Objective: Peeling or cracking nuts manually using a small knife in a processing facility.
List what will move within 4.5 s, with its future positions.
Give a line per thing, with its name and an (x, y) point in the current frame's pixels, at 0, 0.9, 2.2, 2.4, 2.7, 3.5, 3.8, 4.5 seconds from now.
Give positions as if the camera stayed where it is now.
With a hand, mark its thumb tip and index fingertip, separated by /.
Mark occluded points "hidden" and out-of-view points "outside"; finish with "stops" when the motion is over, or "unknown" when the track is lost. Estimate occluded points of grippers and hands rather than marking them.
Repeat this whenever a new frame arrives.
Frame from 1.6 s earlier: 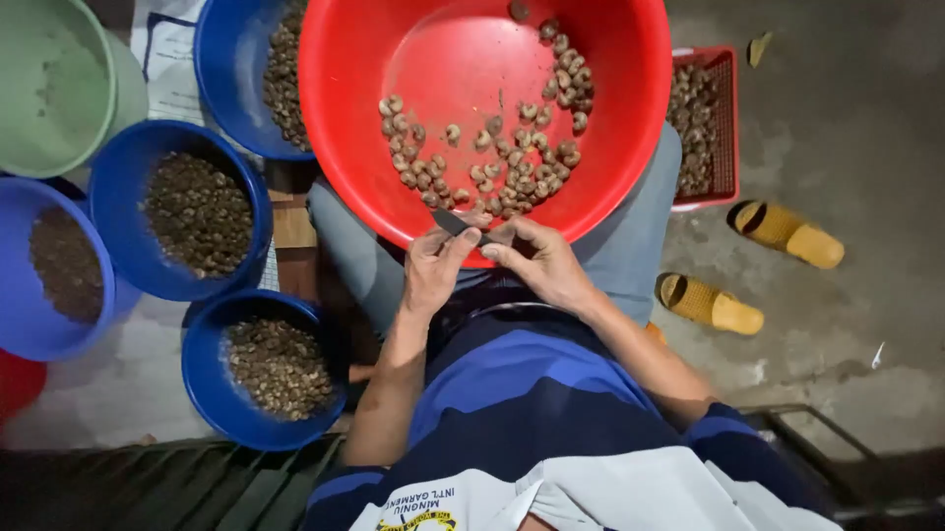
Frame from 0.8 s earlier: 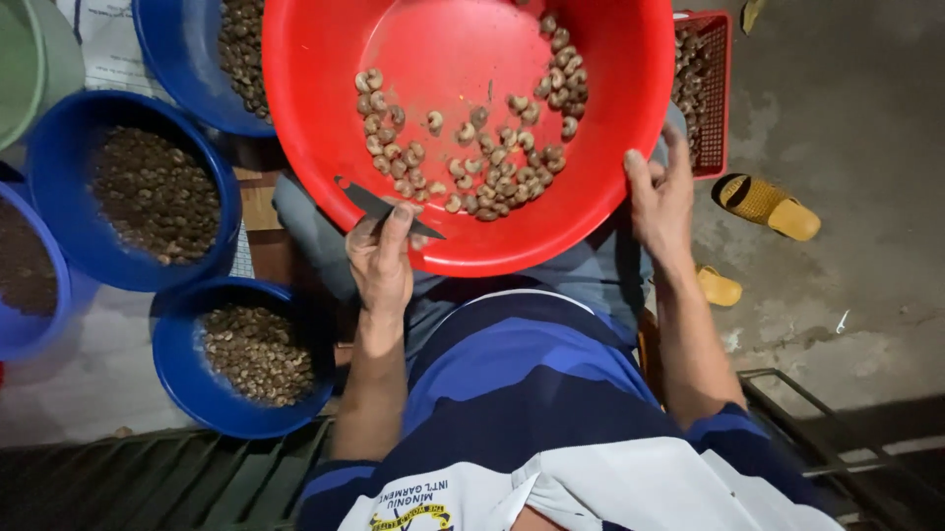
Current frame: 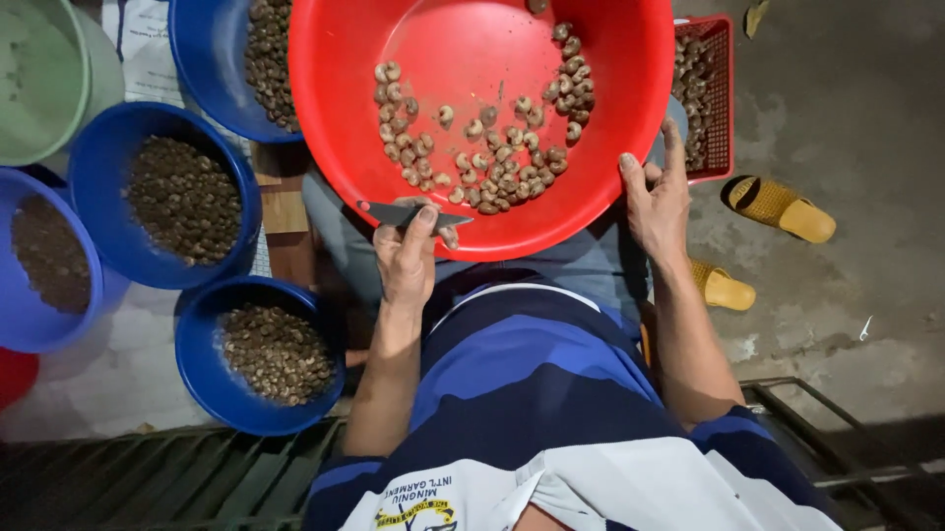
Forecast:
small dark knife: (413, 215) (408, 218) (420, 215) (418, 213) (412, 199) (436, 209) (439, 212) (453, 218)
large red plastic basin: (481, 77) (481, 96) (465, 110) (471, 108) (466, 119) stops
handful of cashew nuts: hidden hidden (519, 112) (523, 111) (517, 122) (496, 185) (496, 188) (505, 194)
left hand: (428, 210)/(432, 204) (420, 209)/(434, 200) (437, 213)/(442, 195) (439, 211)/(445, 192) (430, 195)/(434, 178) (467, 198)/(473, 182) (470, 202)/(476, 186) (484, 206)/(485, 194)
right hand: (630, 158)/(668, 122) (477, 300)/(442, 274) (510, 133)/(505, 120) (521, 139)/(516, 124) (503, 151)/(502, 126) (492, 193)/(497, 174) (493, 196)/(496, 178) (493, 203)/(498, 176)

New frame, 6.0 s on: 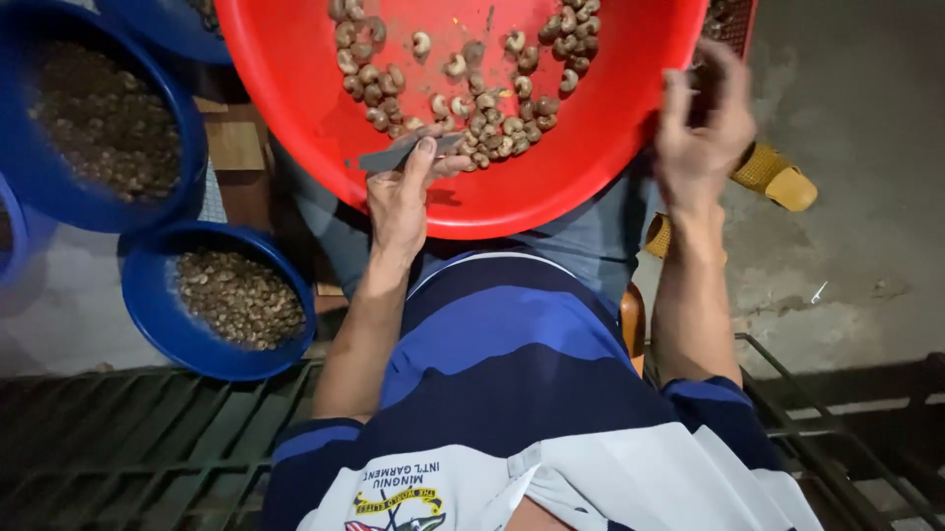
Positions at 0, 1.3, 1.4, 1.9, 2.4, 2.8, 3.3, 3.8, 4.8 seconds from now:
small dark knife: (406, 153) (414, 159) (418, 163) (412, 161) (413, 163) (418, 166) (415, 161) (416, 163) (427, 164)
left hand: (428, 148)/(437, 129) (443, 143)/(451, 125) (450, 148)/(456, 128) (438, 148)/(450, 125) (443, 148)/(454, 131) (456, 152)/(466, 137) (446, 149)/(457, 133) (440, 147)/(451, 131) (458, 153)/(466, 142)
right hand: (672, 73)/(700, 40) (465, 140)/(470, 131) (464, 140)/(471, 126) (462, 152)/(472, 121) (460, 156)/(479, 130) (466, 154)/(482, 127) (461, 158)/(473, 133) (474, 148)/(485, 123) (475, 155)/(480, 129)

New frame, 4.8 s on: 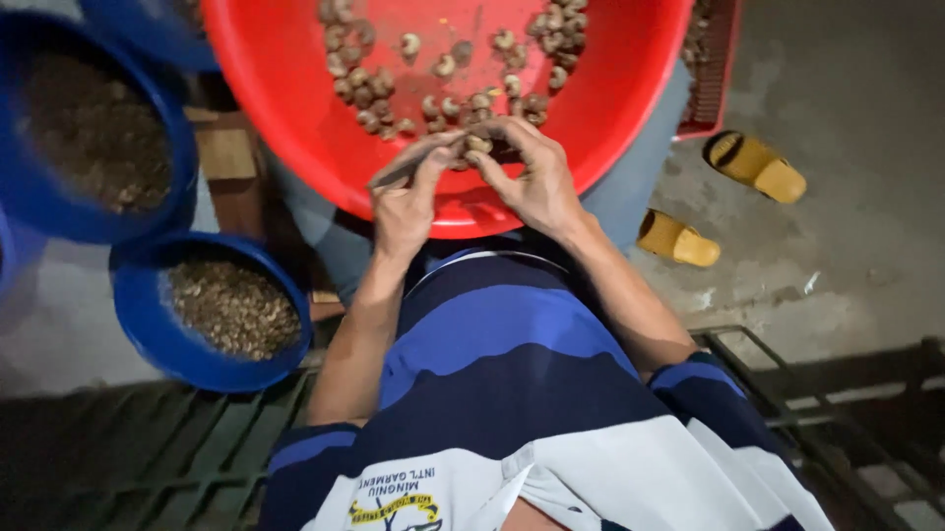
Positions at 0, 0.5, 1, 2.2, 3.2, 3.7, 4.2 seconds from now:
handful of cashew nuts: (480, 143) (751, 100) hidden hidden hidden hidden hidden
handful of cashew nuts: hidden hidden hidden (467, 126) (471, 134) (473, 145) (482, 149)
left hand: (449, 154)/(457, 144) (426, 151)/(434, 134) (424, 151)/(430, 127) (427, 147)/(438, 123) (434, 157)/(448, 136) (458, 163)/(465, 147) (461, 166)/(468, 150)
right hand: (466, 156)/(470, 130) (732, 78)/(737, 77) (555, 32)/(562, 25) (458, 142)/(458, 127) (461, 147)/(476, 123) (474, 154)/(473, 131) (473, 160)/(472, 139)

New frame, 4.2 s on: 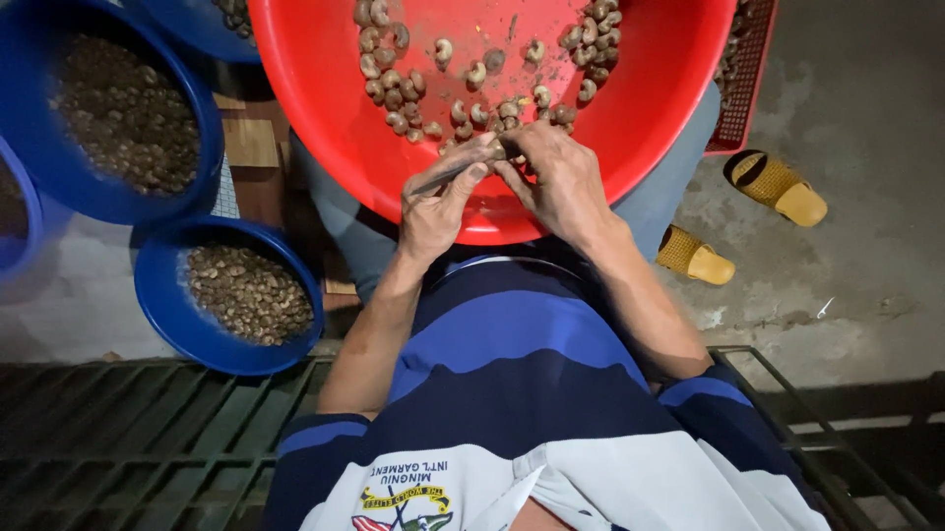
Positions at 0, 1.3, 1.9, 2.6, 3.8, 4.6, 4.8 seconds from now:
small dark knife: (453, 171) (428, 157) (421, 163) (418, 153) (432, 172) stops
handful of cashew nuts: (509, 150) (849, 119) hidden hidden hidden hidden hidden
handful of cashew nuts: hidden hidden hidden (516, 105) (501, 135) (499, 148) (501, 151)
left hand: (488, 166)/(496, 151) (455, 149)/(459, 128) (449, 155)/(454, 134) (442, 144)/(453, 124) (474, 159)/(482, 140) (479, 166)/(484, 150) (470, 162)/(478, 149)
right hand: (500, 161)/(500, 140) (837, 96)/(828, 98) (560, 78)/(567, 43) (504, 116)/(504, 104) (494, 151)/(505, 131) (488, 162)/(506, 139) (484, 169)/(501, 146)

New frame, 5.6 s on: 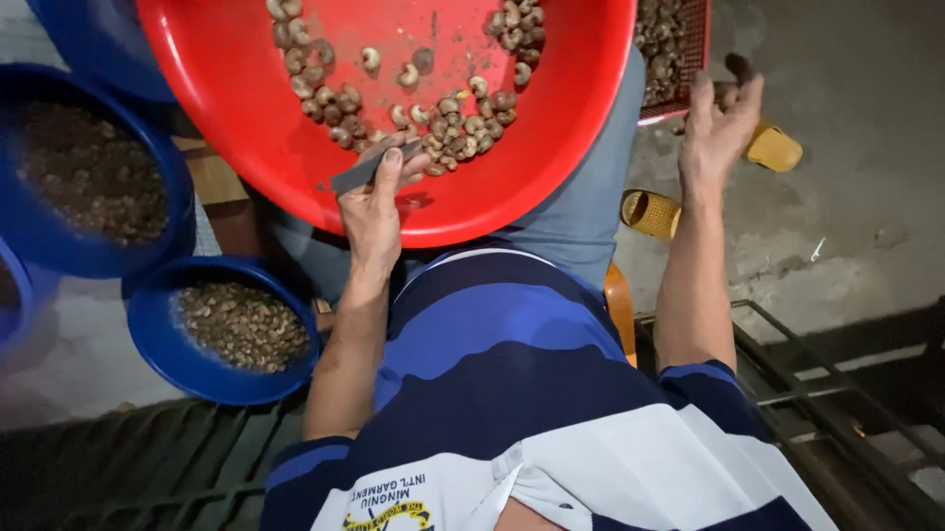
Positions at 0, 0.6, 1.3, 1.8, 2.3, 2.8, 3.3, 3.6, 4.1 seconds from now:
small dark knife: (371, 168) (357, 175) (356, 180) (379, 184) (390, 187) (378, 185) (370, 189) (364, 195) (385, 203)
left hand: (394, 156)/(399, 137) (378, 164)/(387, 142) (381, 163)/(394, 138) (413, 166)/(421, 143) (419, 165)/(425, 142) (406, 166)/(414, 143) (399, 170)/(411, 150) (395, 175)/(407, 154) (420, 188)/(428, 169)
right hand: (703, 78)/(729, 55) (504, 88)/(507, 80) (457, 143)/(447, 131) (460, 143)/(448, 133) (454, 141)/(444, 130) (443, 154)/(444, 134) (431, 168)/(443, 145) (435, 170)/(443, 142) (445, 180)/(452, 151)

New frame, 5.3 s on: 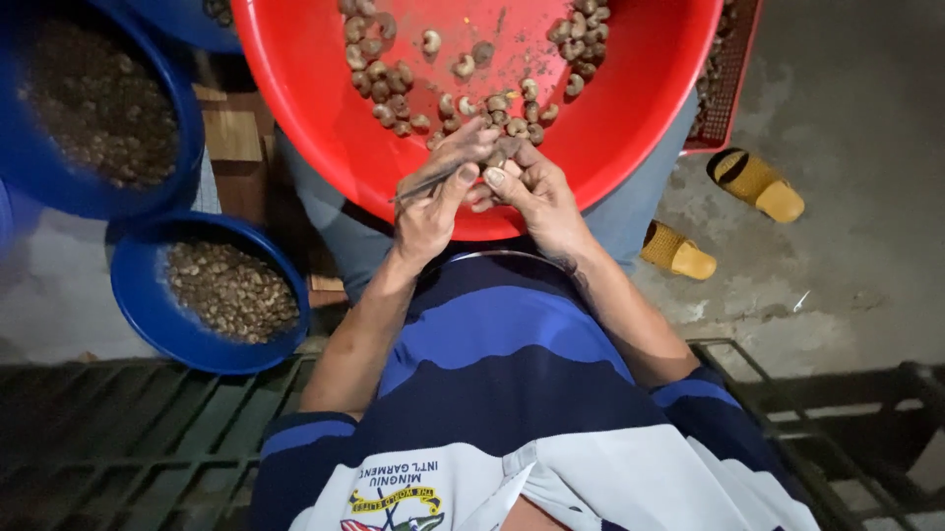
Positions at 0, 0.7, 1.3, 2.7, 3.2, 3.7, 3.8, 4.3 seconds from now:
small dark knife: (440, 176) (443, 153) (436, 153) (413, 190) (455, 166) (479, 154) (478, 150) (486, 153)
handful of cashew nuts: (501, 153) (747, 123) hidden hidden hidden hidden hidden hidden
handful of cashew nuts: hidden hidden hidden (542, 82) (503, 128) (535, 135) (533, 133) (530, 125)
left hand: (476, 167)/(489, 149) (468, 145)/(473, 125) (461, 146)/(466, 127) (445, 174)/(444, 160) (502, 149)/(490, 141) (510, 153)/(518, 134) (503, 149)/(519, 132) (526, 141)/(523, 139)
right hand: (493, 172)/(486, 152) (742, 132)/(743, 116) (609, 38)/outside (532, 97)/(525, 92) (504, 140)/(497, 126) (521, 152)/(517, 141) (516, 147)/(513, 132) (508, 147)/(521, 117)

